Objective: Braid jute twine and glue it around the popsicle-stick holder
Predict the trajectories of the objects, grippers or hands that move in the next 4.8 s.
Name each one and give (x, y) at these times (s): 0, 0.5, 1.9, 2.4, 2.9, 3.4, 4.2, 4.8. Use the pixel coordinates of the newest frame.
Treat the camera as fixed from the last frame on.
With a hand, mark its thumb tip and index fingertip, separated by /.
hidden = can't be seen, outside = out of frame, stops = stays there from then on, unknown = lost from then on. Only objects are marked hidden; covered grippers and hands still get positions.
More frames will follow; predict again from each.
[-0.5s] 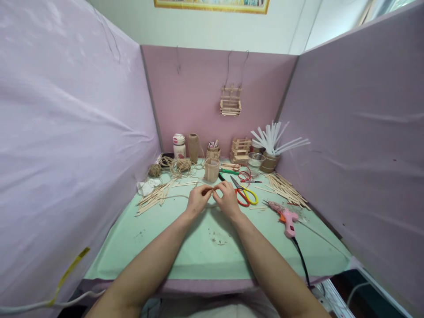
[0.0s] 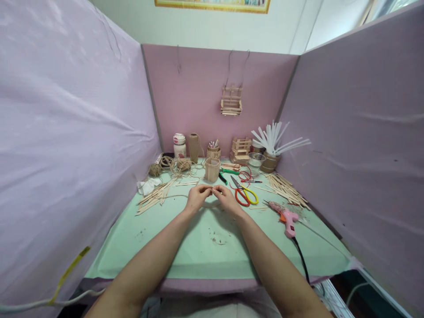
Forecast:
right hand: (213, 189)/(212, 192) (215, 186)/(216, 190) (215, 189)/(213, 191) (216, 190)/(215, 193) (216, 191)/(216, 194) (214, 190)/(214, 193) (220, 185)/(219, 189) (224, 182)/(223, 186)

